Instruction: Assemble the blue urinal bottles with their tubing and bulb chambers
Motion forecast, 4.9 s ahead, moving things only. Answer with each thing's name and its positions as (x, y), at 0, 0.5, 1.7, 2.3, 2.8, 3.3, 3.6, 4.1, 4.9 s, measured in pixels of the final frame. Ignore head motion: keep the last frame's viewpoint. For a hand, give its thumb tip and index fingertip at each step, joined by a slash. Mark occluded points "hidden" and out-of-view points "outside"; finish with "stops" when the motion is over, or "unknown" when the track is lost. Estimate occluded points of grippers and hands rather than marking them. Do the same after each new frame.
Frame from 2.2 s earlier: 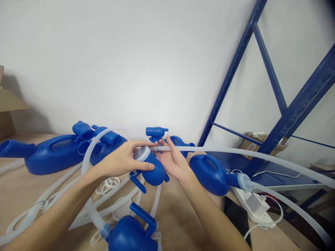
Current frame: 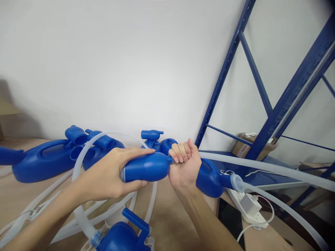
blue bulb chamber: (148, 167) (137, 150) (137, 149) (107, 121) (98, 141) (136, 144) (144, 143) (195, 119) (204, 143)
translucent corrugated tube with cap: (272, 167) (264, 151) (266, 150) (251, 50) (121, 164) (171, 161) (260, 172) (270, 178) (210, 126)
blue urinal bottle: (210, 178) (210, 178) (210, 178) (210, 178) (197, 175) (180, 152) (165, 158) hidden (199, 162)
left hand: (149, 179)/(157, 150) (141, 163)/(140, 135) (139, 160)/(144, 133) (117, 126)/(104, 115) (105, 133)/(93, 133) (144, 145)/(137, 136) (148, 149)/(143, 135) (120, 137)/(122, 109) (140, 165)/(148, 145)
right hand: (189, 135)/(191, 158) (170, 143)/(164, 138) (164, 143)/(160, 148) (200, 151)/(206, 149) (201, 163)/(201, 159) (195, 147)/(197, 142) (169, 158)/(168, 142) (184, 140)/(187, 140) (203, 147)/(202, 146)

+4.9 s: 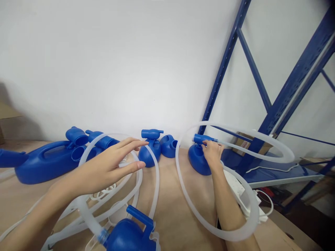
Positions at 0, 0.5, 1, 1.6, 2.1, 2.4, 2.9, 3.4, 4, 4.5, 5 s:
translucent corrugated tube with cap: (209, 123) (206, 123) (206, 123) (221, 141) (209, 124) stops
blue urinal bottle: (169, 146) (169, 146) (169, 146) (169, 146) (169, 146) (169, 149) (176, 171) (169, 174) (162, 178) stops
white plastic ring: hidden hidden hidden hidden (119, 173) (121, 169) (129, 154) (128, 164) (125, 152) (138, 155) (137, 161)
left hand: (141, 163)/(149, 143) (115, 181)/(117, 176) (102, 195)/(112, 186) (111, 182)/(113, 178) (123, 167)/(123, 170) (113, 172)/(125, 168) (138, 151)/(137, 152) (128, 164)/(135, 160) (128, 149)/(131, 148) (138, 160)/(136, 169) (141, 169)/(143, 161)
right hand: (203, 144)/(203, 144) (182, 150)/(181, 144) (165, 176)/(156, 163) (217, 144)/(206, 129) (170, 149)/(174, 139) (170, 150)/(171, 140) (163, 164)/(160, 142) (160, 171)/(155, 157) (155, 178)/(149, 160) stops

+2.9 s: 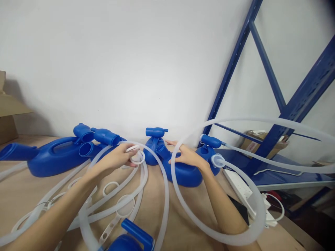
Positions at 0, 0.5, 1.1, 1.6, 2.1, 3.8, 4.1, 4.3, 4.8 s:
blue urinal bottle: (183, 171) (175, 173) (169, 178) (170, 178) (171, 178) (173, 169) stops
blue urinal bottle: (153, 151) (153, 151) (153, 151) (153, 151) (153, 151) (153, 151) (153, 151) (145, 150) (149, 156)
white plastic ring: (134, 152) (133, 162) (131, 150) (143, 154) (143, 159) hidden hidden hidden (162, 149)
white plastic ring: hidden (133, 179) (133, 179) (133, 179) (133, 179) (133, 173) (132, 165) (134, 162) (131, 149)
left hand: (143, 149)/(142, 150) (133, 162)/(140, 158) (133, 147)/(136, 146) (143, 159)/(141, 167) (146, 167)/(148, 159) (127, 180)/(128, 179) (130, 172)/(135, 164) (134, 166)/(138, 156) (136, 152)/(137, 142)
right hand: (168, 163)/(165, 141) (165, 170)/(159, 155) (160, 177)/(153, 159) (160, 177)/(153, 158) (160, 178)/(153, 161) (150, 150)/(153, 145) (148, 141)/(151, 138) (149, 142)/(150, 141) (156, 148)/(154, 144)

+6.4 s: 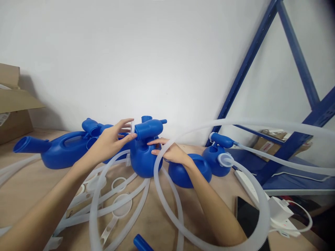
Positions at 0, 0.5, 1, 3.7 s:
blue urinal bottle: (145, 158) (143, 159) (144, 160) (172, 149)
blue bulb chamber: (150, 128) (149, 127) (149, 126) (177, 130)
left hand: (138, 133)/(134, 119) (145, 137)/(136, 122) (141, 136)/(134, 119) (123, 160)/(127, 160)
right hand: (151, 152)/(146, 144) (150, 155)/(152, 137) (150, 160)/(165, 118) (171, 146)/(173, 134)

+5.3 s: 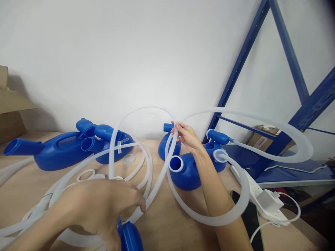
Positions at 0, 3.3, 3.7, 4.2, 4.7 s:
blue funnel cup with handle: (130, 236) (84, 240) hidden hidden hidden
translucent corrugated tube: (149, 107) (174, 135) stops
translucent corrugated tube with cap: (141, 148) (145, 159) (152, 163) stops
left hand: outside/(139, 215) (147, 155)/(149, 152) (167, 162)/(161, 159) (169, 166)/(164, 155) (171, 166)/(167, 156)
right hand: (173, 123)/(171, 123) (193, 151)/(184, 149) (188, 153)/(180, 152) (189, 151)/(181, 152) (184, 152)/(178, 150)

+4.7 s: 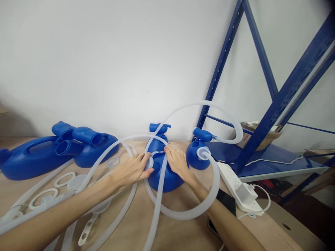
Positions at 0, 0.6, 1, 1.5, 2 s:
translucent corrugated tube with cap: (133, 162) (123, 165) (123, 158) (120, 160) (120, 160)
left hand: (152, 166)/(149, 156) (150, 160)/(148, 160) (153, 160)/(162, 153) (150, 162)/(155, 161) (151, 161)/(153, 162)
right hand: (167, 151)/(162, 150) (163, 152)/(159, 149) (166, 152)/(162, 150) (156, 161)/(158, 155) (156, 160)/(162, 159)

